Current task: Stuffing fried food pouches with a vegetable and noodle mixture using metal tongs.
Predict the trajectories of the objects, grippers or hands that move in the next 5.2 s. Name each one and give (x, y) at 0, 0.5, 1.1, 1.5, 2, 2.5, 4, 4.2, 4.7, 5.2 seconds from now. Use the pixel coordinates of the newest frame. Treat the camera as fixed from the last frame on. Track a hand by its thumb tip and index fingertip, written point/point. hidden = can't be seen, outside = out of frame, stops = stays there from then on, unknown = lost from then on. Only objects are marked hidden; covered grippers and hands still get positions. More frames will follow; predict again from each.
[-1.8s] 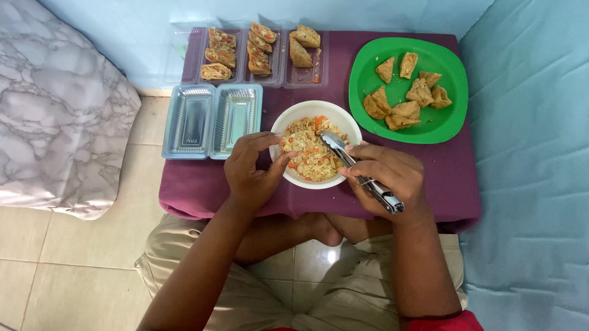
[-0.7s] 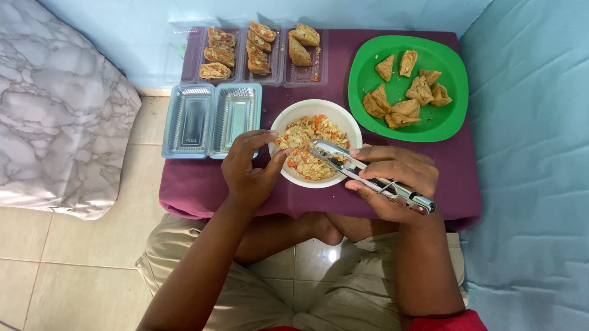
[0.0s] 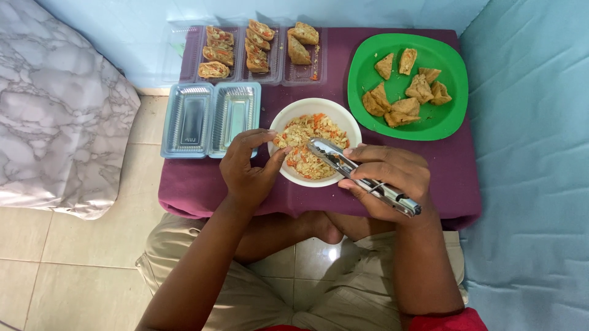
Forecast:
metal tongs: (363, 177) (350, 180) (348, 155) (366, 150) (379, 147) (385, 157) (328, 194) (322, 188) (333, 187) (336, 189)
right hand: (343, 178)/(353, 176) (334, 177)/(341, 177) (326, 159)/(343, 149) (340, 153)/(360, 153) (359, 154)/(382, 145) (361, 166)/(392, 156) (314, 194)/(315, 193) (309, 188)/(313, 187) (317, 188)/(322, 186) (321, 186)/(327, 185)

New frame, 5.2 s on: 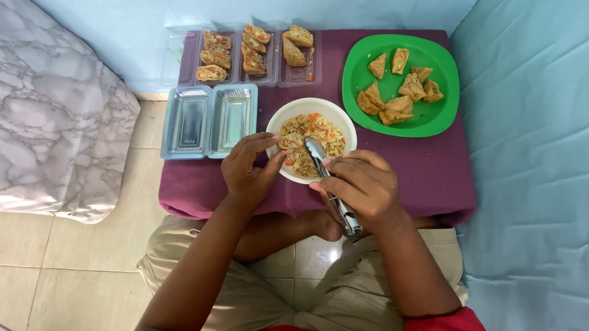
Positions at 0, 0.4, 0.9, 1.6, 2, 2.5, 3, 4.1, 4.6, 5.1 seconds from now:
metal tongs: (330, 187) (330, 185) (384, 158) (339, 169) (327, 170) (341, 164) (390, 141) (384, 150) (371, 143) (367, 143)
fried food pouch: (289, 143) (289, 142) (281, 139) (278, 136) (276, 135) (276, 137) (283, 140) (290, 144) stops
left hand: (286, 148)/(277, 137) (284, 147)/(276, 137) (281, 145)/(271, 133) (276, 142)/(258, 133) (275, 142)/(256, 132) (275, 143)/(258, 135) (280, 146)/(263, 134) (286, 151)/(273, 137) (286, 151)/(274, 139) (286, 151)/(272, 144)
right hand: (316, 184)/(322, 183) (315, 182)/(321, 180) (357, 167)/(377, 155) (316, 179)/(328, 164) (307, 175)/(316, 163) (322, 165)/(333, 163) (376, 142)/(396, 138) (371, 158)/(402, 147) (377, 136)/(391, 138) (367, 134)/(379, 139)

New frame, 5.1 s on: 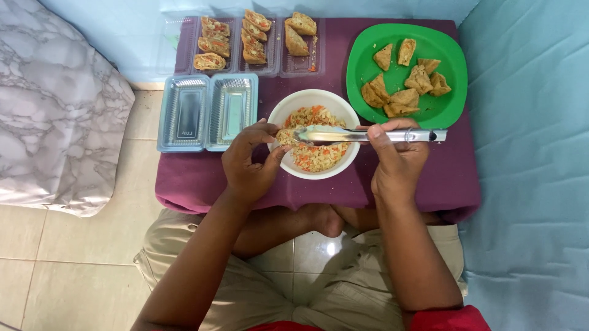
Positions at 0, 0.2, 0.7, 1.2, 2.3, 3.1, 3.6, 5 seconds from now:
metal tongs: (370, 135) (379, 133) (401, 133) (375, 154) (391, 144) (362, 143) (383, 133) (385, 138)
right hand: (371, 125)/(382, 130) (380, 122)/(393, 128) (396, 121)/(415, 131) (343, 163)/(367, 149) (367, 147)/(388, 144) (353, 153)/(375, 138) (391, 129)/(404, 129) (386, 126)/(401, 137)

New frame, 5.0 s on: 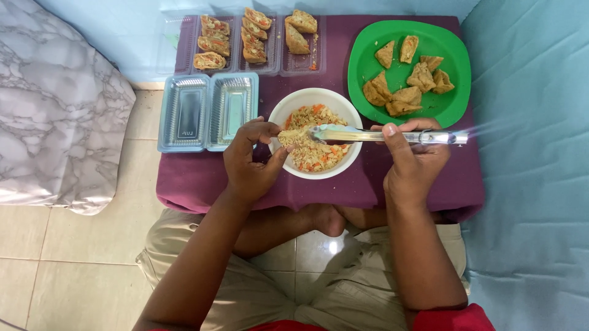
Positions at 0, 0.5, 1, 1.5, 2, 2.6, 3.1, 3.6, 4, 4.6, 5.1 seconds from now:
metal tongs: (387, 136) (363, 149) (385, 140) (402, 133) (386, 133) (329, 146) (322, 140) (320, 137) (313, 152) (350, 150) (341, 142)
fried food pouch: (291, 139) (290, 140) (293, 139) (291, 138) (283, 140) (274, 141) (271, 137) (271, 135) (270, 144) (264, 142) (264, 135)
left hand: (289, 143)/(270, 135) (287, 145)/(271, 137) (289, 144)/(271, 139) (287, 144)/(270, 140) (281, 145)/(266, 145) (270, 146)/(258, 143) (263, 144)/(253, 141) (265, 142)/(255, 138) (265, 150)/(253, 144) (258, 149)/(242, 140) (256, 141)/(242, 135)
right hand: (387, 124)/(402, 136) (360, 144)/(379, 147) (382, 125)/(398, 138) (404, 122)/(420, 127) (397, 124)/(405, 122) (326, 141)/(341, 121) (321, 134)/(331, 124) (307, 136)/(314, 114) (300, 156)/(309, 124) (321, 164)/(336, 132) (314, 164)/(327, 124)

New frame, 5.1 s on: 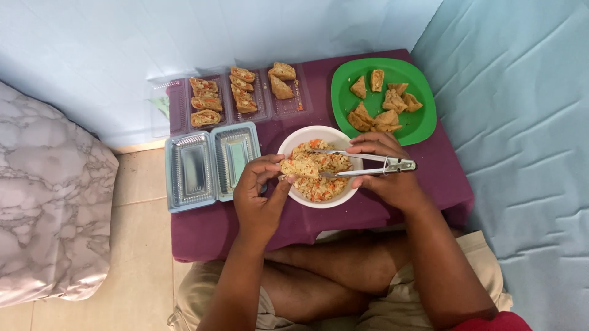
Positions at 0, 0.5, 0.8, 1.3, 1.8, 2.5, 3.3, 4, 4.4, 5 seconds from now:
metal tongs: (365, 165) (364, 155) (373, 151) (381, 162) (362, 177) (400, 160) (392, 167) (400, 169) (401, 174) (404, 170)
fried food pouch: (297, 168) (297, 159) (301, 156) (298, 151) (298, 152) (299, 157) (304, 167) (302, 169) (309, 163) (312, 162)
left hand: (291, 174)/(278, 171) (292, 166)/(277, 157) (296, 166)/(282, 155) (291, 159)/(279, 153) (290, 157)/(277, 150) (294, 163)/(290, 150) (303, 171)/(307, 155) (300, 175)/(309, 168) (316, 169)/(310, 147) (309, 173)/(312, 148)
right hand: (345, 188)/(348, 151) (347, 175)/(354, 142) (350, 166)/(357, 138) (355, 180)/(365, 147) (340, 200)/(349, 165) (394, 172)/(400, 150) (377, 177)/(392, 161) (377, 175)/(396, 163) (379, 185)/(396, 168) (387, 178)/(406, 164)

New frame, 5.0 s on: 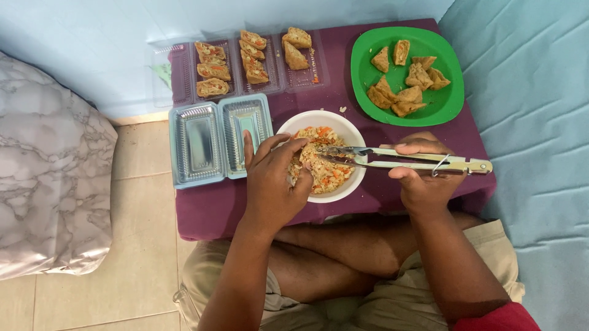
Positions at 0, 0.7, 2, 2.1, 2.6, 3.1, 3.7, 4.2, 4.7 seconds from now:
metal tongs: (403, 160) (406, 154) (410, 161) (410, 165) (402, 163) (383, 162) (360, 170) (395, 148) (386, 168)
fried food pouch: (307, 154) (310, 153) (308, 159) (307, 159) (303, 156) (287, 149) (285, 150) (290, 151) (301, 157)
left hand: (305, 166)/(307, 140) (313, 167)/(311, 134) (323, 174)/(308, 124) (323, 174)/(311, 129) (313, 170)/(307, 126) (294, 165)/(282, 129) (295, 164)/(281, 128) (301, 167)/(285, 129) (316, 167)/(301, 131)
right hand: (387, 169)/(405, 154) (395, 160)/(414, 148) (402, 159)/(422, 154) (394, 166)/(421, 157) (390, 171)/(412, 156) (357, 177)/(374, 150) (337, 184)/(349, 160) (385, 154)/(399, 140) (365, 181)/(395, 159)

